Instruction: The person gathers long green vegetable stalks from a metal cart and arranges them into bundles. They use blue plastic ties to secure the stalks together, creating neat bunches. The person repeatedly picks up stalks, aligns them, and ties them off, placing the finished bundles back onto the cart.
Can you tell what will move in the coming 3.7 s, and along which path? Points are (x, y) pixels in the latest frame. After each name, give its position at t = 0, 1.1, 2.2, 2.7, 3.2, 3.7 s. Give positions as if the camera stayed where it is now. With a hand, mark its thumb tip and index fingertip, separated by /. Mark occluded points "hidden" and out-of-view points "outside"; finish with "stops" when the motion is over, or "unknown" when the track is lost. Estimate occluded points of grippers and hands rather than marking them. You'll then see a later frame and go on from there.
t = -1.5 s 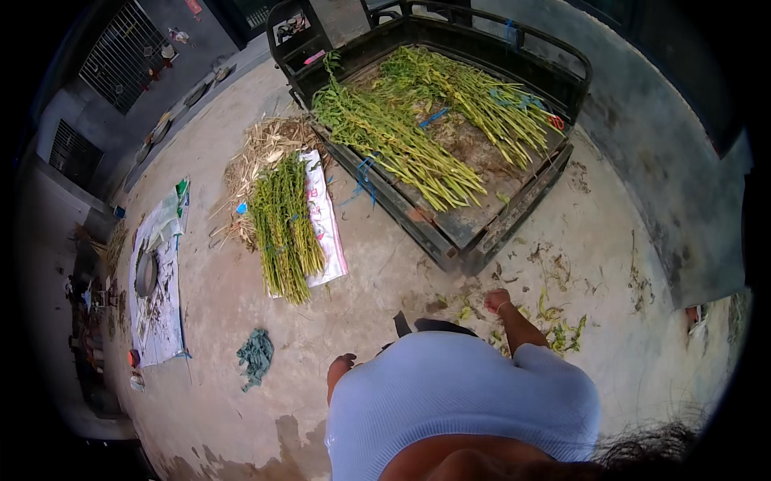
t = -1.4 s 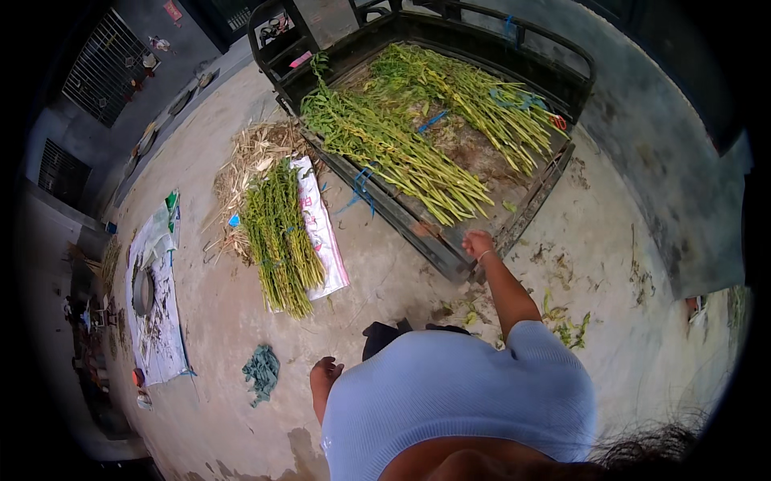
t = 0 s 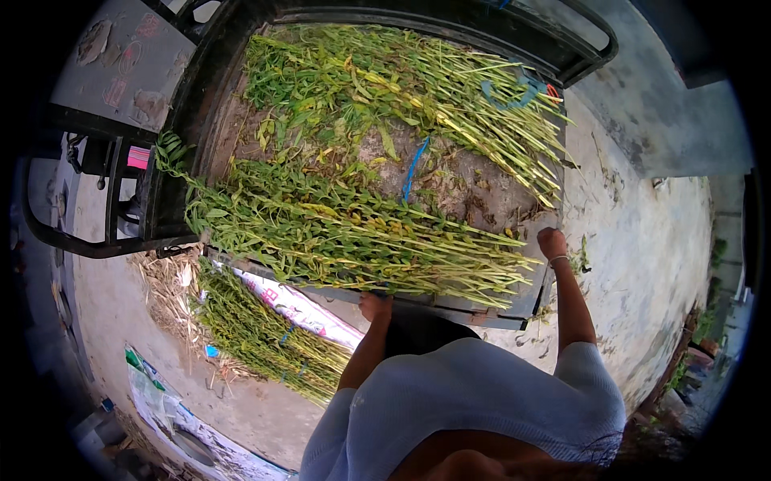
bundle of leafy green stalks: (349, 240) (349, 240) (355, 234) (365, 230) (375, 222) (376, 217)
bright blue plastic tie: (413, 171) (378, 252) (425, 251) (394, 248) (390, 245) (397, 234)
left hand: (389, 297)/(366, 293) (371, 268)/(373, 277) (396, 257)/(390, 268) (405, 241)/(406, 252) (401, 238)/(393, 239) (397, 244)/(394, 245)
right hand: (536, 237)/(536, 235) (371, 254)/(376, 250) (466, 239)/(456, 248) (393, 264)/(392, 271) (396, 269)/(393, 276) (398, 249)/(392, 244)

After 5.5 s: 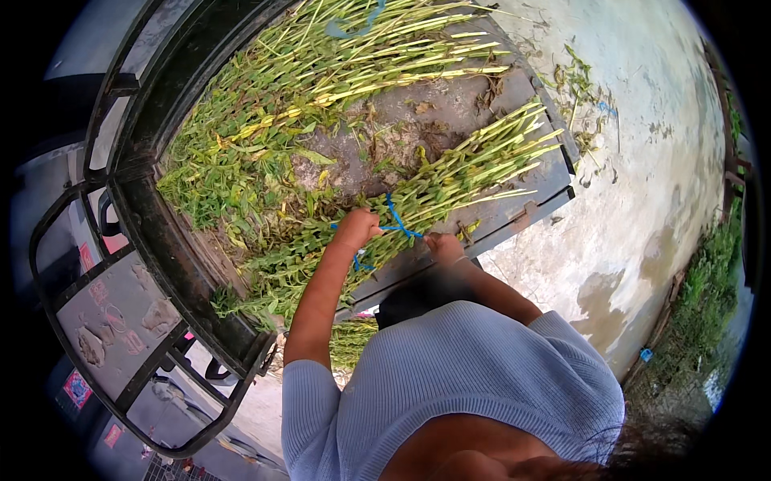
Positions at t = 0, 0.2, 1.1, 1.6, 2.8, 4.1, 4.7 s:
bundle of leafy green stalks: (379, 214) (380, 206) (406, 218) (402, 238) (394, 248) (393, 236) (387, 241)
bright blue plastic tie: (395, 225) (397, 224) (393, 215) (417, 228) (452, 214) (432, 250) (429, 247)
left hand: (382, 234)/(370, 231) (393, 228)/(387, 231) (360, 168)/(366, 187) (443, 273)/(434, 265) (435, 239)/(431, 241) (426, 225)/(424, 224) (425, 237)/(422, 237)
right hand: (425, 241)/(433, 245) (415, 248)/(419, 246) (421, 255)/(432, 262) (426, 266)/(436, 263) (448, 206)/(447, 226) (430, 220)/(425, 218) (438, 217)/(434, 210)

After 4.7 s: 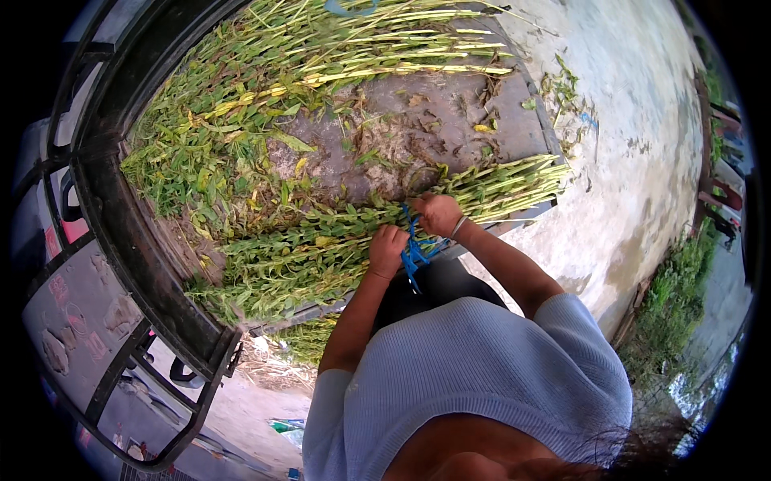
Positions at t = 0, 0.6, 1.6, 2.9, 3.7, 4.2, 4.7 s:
bundle of leafy green stalks: (367, 238) (328, 260) (156, 279) (349, 449) (308, 367) stops
bright blue plastic tie: (412, 247) (414, 236) (422, 345) (373, 380) (361, 344) stops
left hand: (408, 236)/(405, 236) (401, 270)/(408, 268) (380, 470)/(319, 434) (370, 436)/(366, 449) (393, 364)/(397, 363) (360, 320)/(359, 319) (353, 326)/(355, 324)
right hand: (423, 215)/(420, 208) (394, 228)/(388, 192) (456, 380)/(453, 402) (379, 407)/(368, 391) (432, 253)/(439, 244) (496, 240)/(503, 246) (428, 127)/(428, 127)

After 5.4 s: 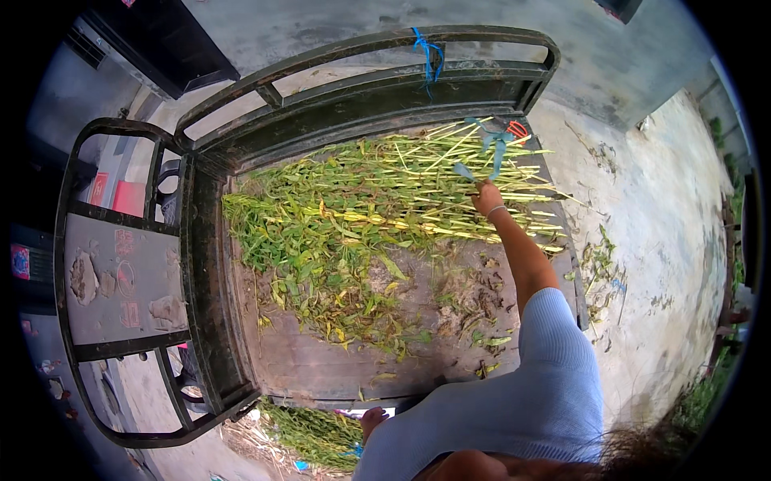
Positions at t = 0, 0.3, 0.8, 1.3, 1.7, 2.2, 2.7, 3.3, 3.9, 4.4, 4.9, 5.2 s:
flat grey-blue strap: (479, 168) (484, 243) (456, 395) (441, 387) (436, 358) (418, 332) stops
pair of long yellow-green stalks: (385, 222) (385, 222) (385, 222) (385, 222) (385, 222) (385, 222) (389, 217) (396, 176) (444, 284) (457, 340) (434, 320) (453, 326)
left hand: (380, 409)/(381, 409) (383, 388)/(384, 387) (453, 402)/(445, 401) (373, 399)/(381, 411) (410, 408)/(412, 411) (433, 389)/(422, 386) (413, 403)/(409, 404) (390, 389)/(390, 389) (356, 363)/(377, 317) (341, 348)/(351, 349) (345, 340)/(357, 344) (365, 346)/(374, 350)
right hand: (473, 196)/(478, 191) (486, 273)/(488, 269) (462, 384)/(457, 379) (494, 356)/(498, 362) (458, 294)/(456, 298) (418, 275)/(415, 265) (465, 227)/(464, 218) (519, 219)/(520, 209) (554, 315)/(558, 307) (527, 352)/(534, 340) (540, 338)/(544, 340) (508, 354)/(503, 339)

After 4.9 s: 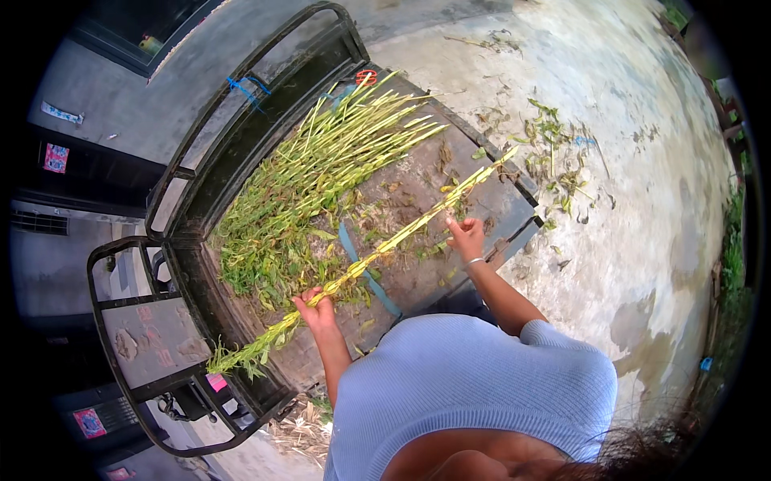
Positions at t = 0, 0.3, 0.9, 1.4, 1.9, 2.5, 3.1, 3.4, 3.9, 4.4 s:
pair of long yellow-green stalks: (371, 257) (384, 253) (376, 256) (379, 260) (379, 278) (386, 278) (384, 297) (388, 275) (383, 274) (378, 269)
left hand: (291, 298)/(300, 297) (299, 293)/(307, 294) (285, 318)/(289, 315) (290, 316)/(292, 311) (283, 332)/(286, 327) (288, 338)/(290, 335) (275, 348)/(280, 350) (318, 341)/(308, 336) (287, 340)/(294, 342) (279, 344)/(283, 344)
right hand: (448, 221)/(463, 222) (414, 248)/(412, 239) (558, 213)/(570, 215) (465, 201)/(461, 208) (535, 184)/(532, 183) (523, 156)/(501, 150) (545, 158)/(550, 157) (504, 208)/(504, 177) (495, 184)/(497, 192) (472, 186)/(470, 179)

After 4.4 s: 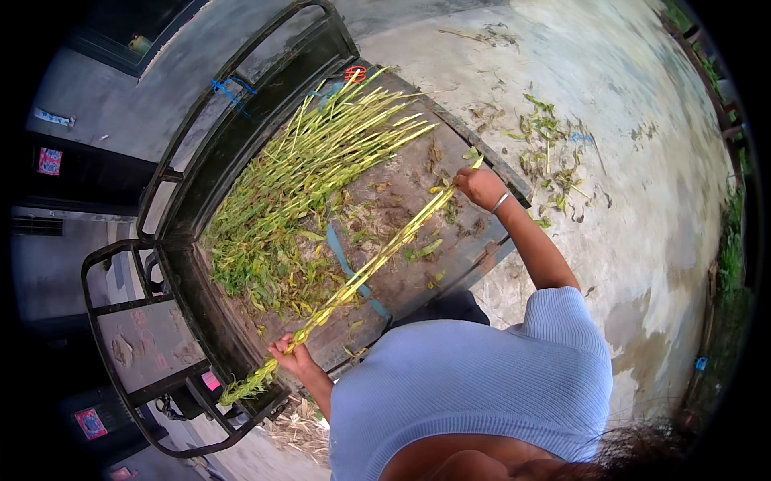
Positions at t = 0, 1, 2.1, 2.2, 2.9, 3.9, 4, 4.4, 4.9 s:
pair of long yellow-green stalks: (365, 272) (356, 287) (343, 294) (344, 293) (340, 309) (356, 306) (354, 307) (379, 282) (365, 289)
left hand: (268, 347)/(272, 346) (265, 348)/(268, 346) (274, 338)/(275, 332) (274, 337)/(276, 331) (282, 339)/(283, 331) (307, 327)/(311, 322) (307, 327)/(310, 322) (298, 336)/(305, 325) (298, 339)/(304, 331)
right hand: (461, 189)/(459, 182) (543, 179)/(552, 172) (510, 200)/(514, 196) (518, 206)/(522, 200) (423, 234)/(432, 246) (475, 201)/(470, 201) (476, 201)/(471, 200) (470, 194)/(461, 196) (465, 194)/(457, 194)

